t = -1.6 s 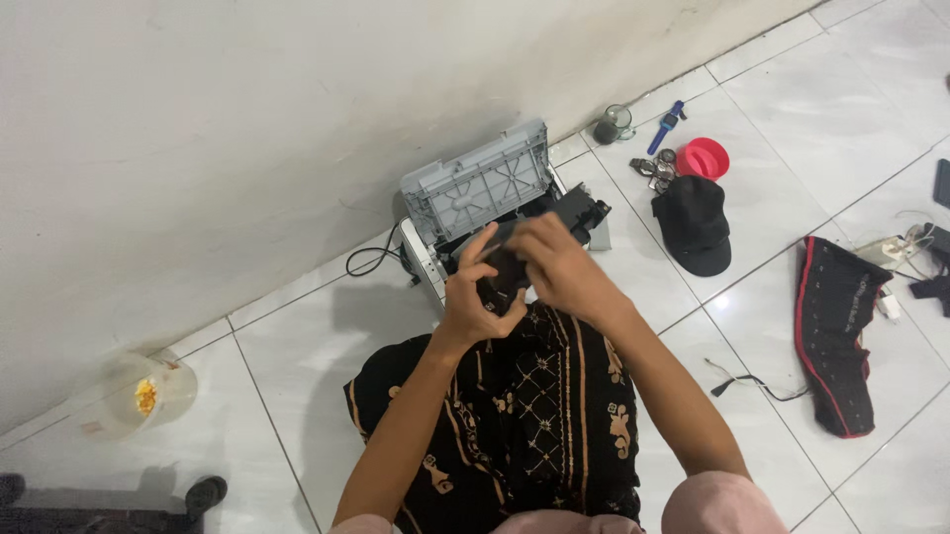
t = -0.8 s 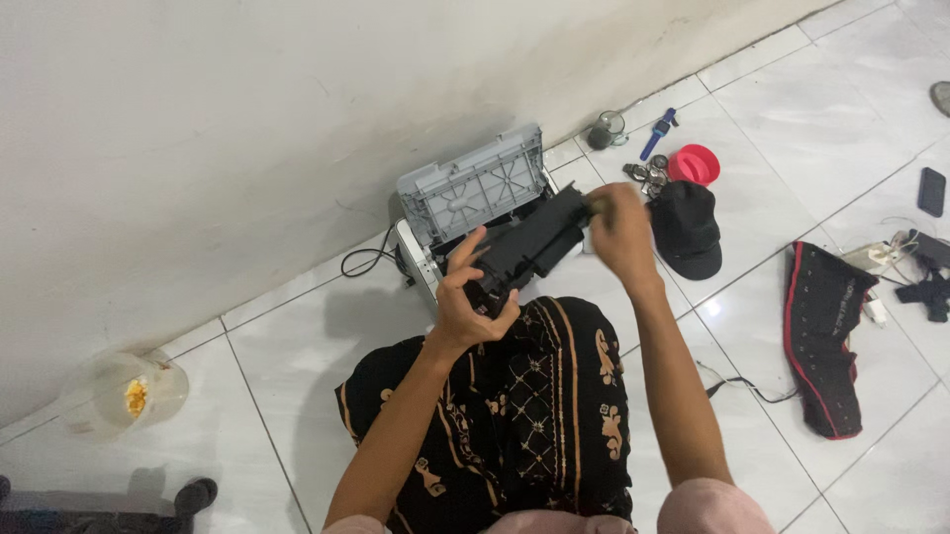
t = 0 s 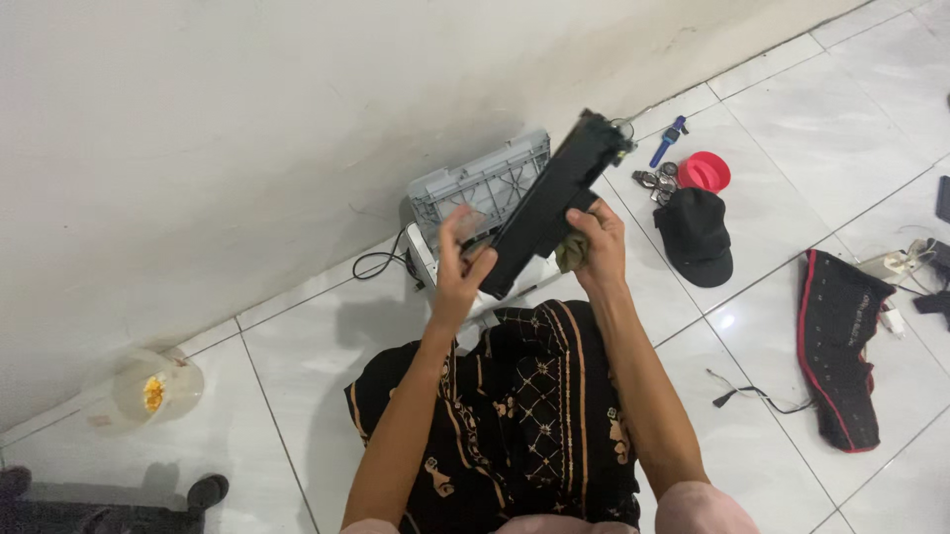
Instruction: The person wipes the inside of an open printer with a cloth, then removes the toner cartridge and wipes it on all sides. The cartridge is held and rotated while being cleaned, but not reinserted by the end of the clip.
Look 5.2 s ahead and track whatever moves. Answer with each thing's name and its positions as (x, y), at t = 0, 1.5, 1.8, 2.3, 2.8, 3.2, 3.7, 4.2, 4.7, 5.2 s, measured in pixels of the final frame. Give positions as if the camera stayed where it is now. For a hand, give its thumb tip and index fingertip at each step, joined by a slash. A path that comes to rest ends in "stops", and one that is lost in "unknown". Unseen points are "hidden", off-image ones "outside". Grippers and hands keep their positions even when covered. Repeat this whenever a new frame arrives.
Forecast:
black toner cartridge: (552, 205) (510, 246) (509, 237) (509, 239) (509, 243) (507, 243) (500, 243) (505, 247) (502, 250) (472, 229)
olive green cloth: (572, 251) (532, 185) (506, 257) (507, 263) (497, 279) (504, 246) (500, 228) (508, 221) (519, 228) (491, 256)
left hand: (493, 254)/(465, 206) (495, 248)/(499, 214) (488, 242)/(490, 211) (489, 246)/(494, 215) (481, 242)/(487, 217) (479, 239)/(487, 219) (474, 233)/(497, 218) (481, 231)/(503, 224) (489, 241)/(507, 225) (454, 228)/(486, 241)
right hand: (570, 212)/(571, 211) (535, 211)/(531, 172) (507, 274)/(498, 243) (506, 275)/(496, 247) (500, 296)/(486, 274) (518, 265)/(499, 252) (515, 245)/(495, 237) (518, 239)/(507, 221) (543, 256)/(519, 236) (513, 279)/(495, 254)

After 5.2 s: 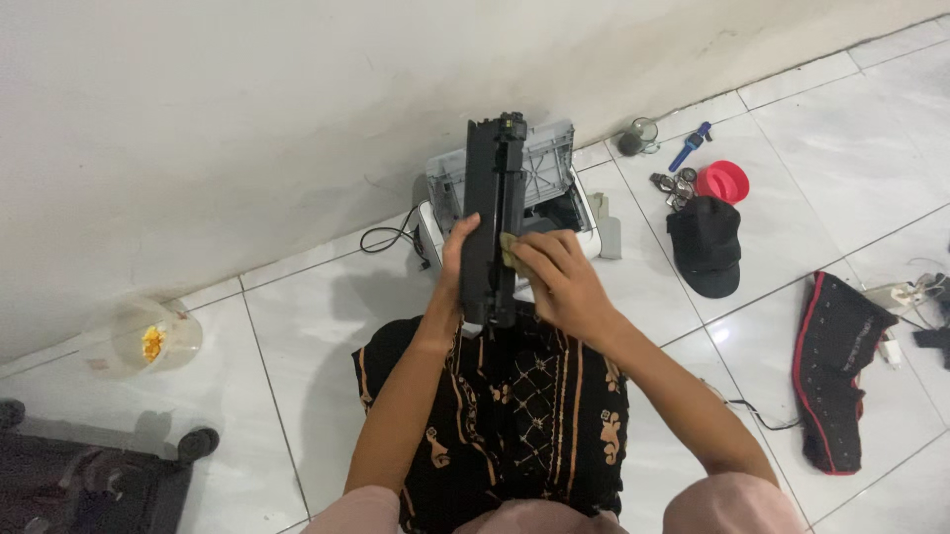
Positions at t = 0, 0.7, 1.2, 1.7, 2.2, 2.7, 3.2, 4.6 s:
black toner cartridge: (493, 223) (521, 237) (526, 239) (530, 242) (536, 254) (514, 241) (497, 239) (496, 236)
olive green cloth: (512, 251) (556, 237) (568, 227) (571, 224) (558, 217) (540, 272) (544, 248) (541, 291)
left hand: (475, 219)/(506, 236) (512, 244)/(509, 208) (517, 246)/(514, 209) (515, 242)/(516, 208) (514, 239)/(525, 220) (506, 225)/(498, 212) (494, 225)/(503, 212) (493, 224)/(486, 202)
right hand: (530, 276)/(517, 248) (549, 240)/(558, 216) (558, 227)/(566, 208) (559, 230)/(570, 207) (551, 231)/(561, 198) (539, 259)/(547, 234) (535, 246)/(536, 230) (540, 280)/(535, 259)

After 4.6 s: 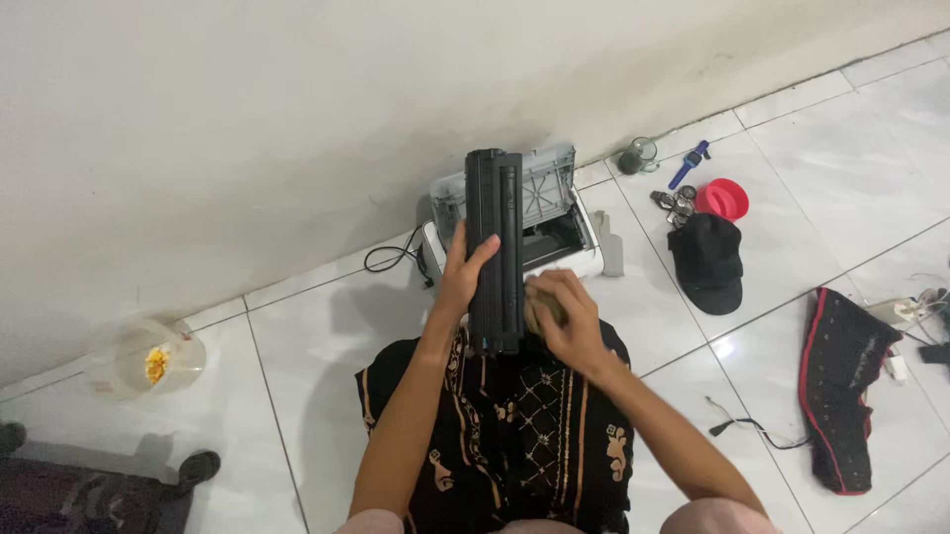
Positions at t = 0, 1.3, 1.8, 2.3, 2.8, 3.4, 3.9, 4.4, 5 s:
black toner cartridge: (496, 251) (525, 268) (530, 269) (513, 256) (515, 257) (503, 252) (498, 252) (490, 251) (499, 264)
olive green cloth: (542, 306) (583, 216) (584, 238) (545, 322) (563, 198) (545, 298) (539, 262) (521, 267) (522, 218)
left hand: (494, 239)/(486, 217) (526, 266)/(518, 232) (532, 270)/(519, 231) (512, 248)/(503, 221) (512, 243)/(511, 224) (506, 239)/(495, 222) (473, 229)/(498, 224) (469, 230)/(495, 229) (482, 235)/(503, 224)
right hand: (540, 295)/(536, 274) (577, 204)/(598, 197) (579, 225)/(599, 217) (538, 315)/(547, 303) (554, 188)/(570, 179) (538, 295)/(547, 284) (530, 251)/(545, 237) (512, 268)/(507, 255) (513, 221)/(509, 199)

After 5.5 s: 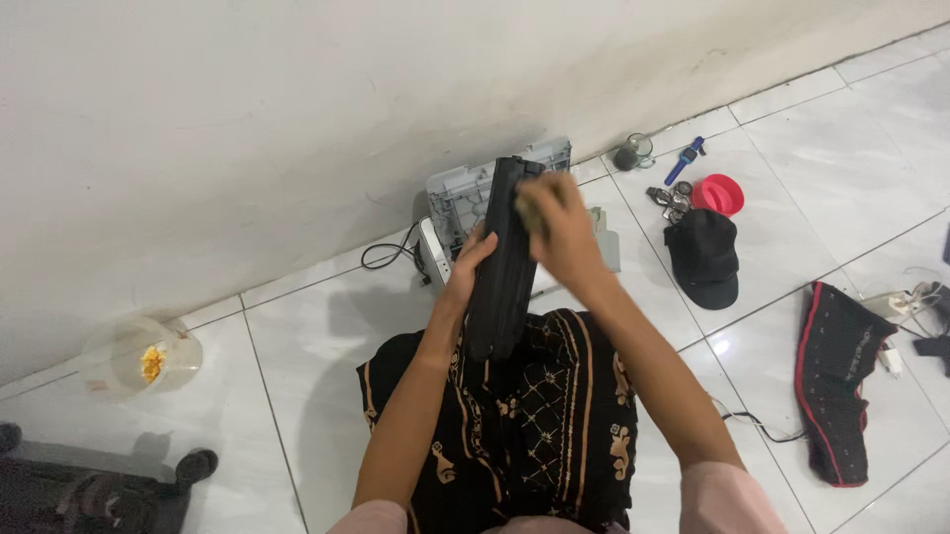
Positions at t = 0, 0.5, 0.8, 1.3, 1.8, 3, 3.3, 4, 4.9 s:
black toner cartridge: (505, 258) (501, 252) (513, 260) (508, 259) (504, 255) (520, 223) (543, 241) (562, 245) (555, 255)
olive green cloth: (530, 211) (507, 324) (541, 192) (490, 299) (477, 332) (547, 259) (563, 242) hidden (612, 238)
left hand: (491, 233)/(505, 213) (485, 230)/(499, 212) (498, 234)/(506, 217) (482, 222)/(487, 217) (476, 216)/(509, 220) (497, 177)/(516, 188) (525, 198)/(545, 206) (549, 213)/(563, 221) (556, 219)/(543, 228)
right hand: (525, 211)/(522, 189) (508, 335)/(501, 310) (530, 195)/(540, 168) (495, 305)/(480, 295) (487, 347)/(470, 329) (511, 303)/(501, 289) (569, 250)/(550, 239) (525, 324)/(519, 312) (594, 239)/(601, 222)

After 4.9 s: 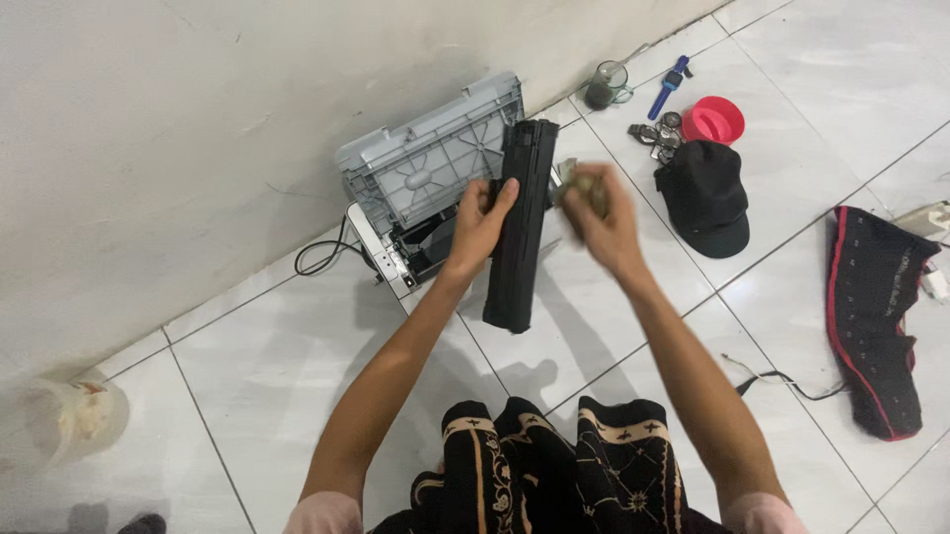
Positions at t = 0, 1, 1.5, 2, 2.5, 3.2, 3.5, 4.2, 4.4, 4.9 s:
black toner cartridge: (520, 225) (491, 237) (483, 248) (486, 247) (488, 235) (488, 240) (490, 236) (492, 246) (501, 243) (500, 223)
olive green cloth: (580, 194) (522, 219) (525, 183) (523, 205) (508, 251) (539, 175) (475, 314) (543, 180) (550, 211) (531, 230)
left hand: (513, 182)/(503, 195) (478, 224)/(481, 206) (476, 232)/(485, 220) (472, 236)/(484, 217) (471, 224)/(484, 205) (476, 227)/(489, 208) (474, 224)/(490, 205) (491, 245)/(492, 208) (502, 250)/(491, 205) (500, 221)/(480, 184)
right hand: (560, 199)/(566, 176) (535, 234)/(525, 193) (538, 197)/(524, 166) (529, 220)/(512, 187) (521, 255)/(496, 227) (547, 192)/(538, 159) (485, 311)/(468, 293) (529, 185)/(543, 166) (538, 201)/(550, 185) (517, 232)/(527, 211)

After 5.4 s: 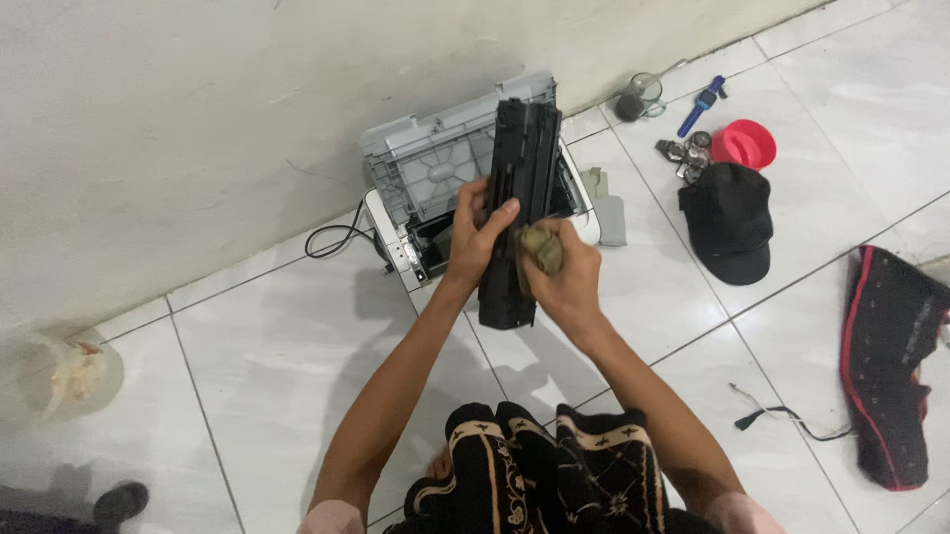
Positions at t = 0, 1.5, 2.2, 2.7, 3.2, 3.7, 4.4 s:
black toner cartridge: (518, 212) (486, 197) (486, 203) (511, 204) (510, 215) (503, 219) (524, 241)
olive green cloth: (540, 251) (535, 317) (585, 294) (620, 293) (600, 282) (588, 297) (576, 305)
left hand: (513, 203)/(497, 178) (465, 172)/(468, 173) (465, 165)/(472, 175) (480, 185)/(486, 188) (514, 199)/(526, 201) (504, 196)/(519, 200) (506, 220)/(516, 207)
right hand: (523, 250)/(537, 230) (524, 319)/(520, 294) (562, 280)/(568, 264) (591, 277)/(598, 263) (578, 272)/(583, 248) (561, 296)/(553, 280) (555, 305)/(551, 281)

